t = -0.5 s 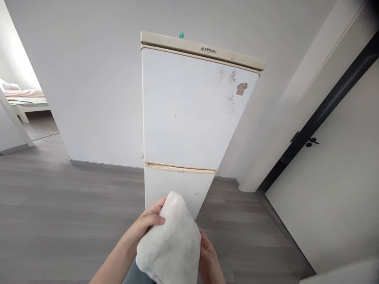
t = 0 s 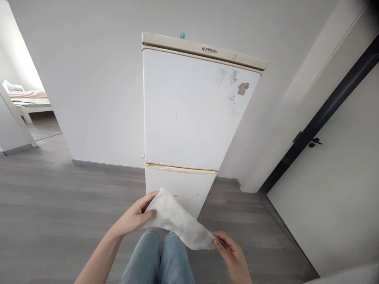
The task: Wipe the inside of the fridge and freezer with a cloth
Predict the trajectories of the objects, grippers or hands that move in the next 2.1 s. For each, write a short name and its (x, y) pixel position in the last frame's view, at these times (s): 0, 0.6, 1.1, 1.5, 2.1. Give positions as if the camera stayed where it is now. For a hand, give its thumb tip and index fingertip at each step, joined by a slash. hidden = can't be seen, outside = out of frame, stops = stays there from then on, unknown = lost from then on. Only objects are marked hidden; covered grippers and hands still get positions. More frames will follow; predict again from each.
white cleaning cloth: (176, 221) (195, 238) (192, 232) (178, 238) (177, 250)
left hand: (155, 210)/(164, 190) (182, 242)/(195, 217) (186, 241)/(183, 215) (172, 214)/(172, 206) (167, 232)/(176, 228)
right hand: (216, 237)/(210, 233) (205, 223)/(204, 226) (205, 221)/(201, 221) (203, 221)/(201, 215) (197, 226)/(197, 230)

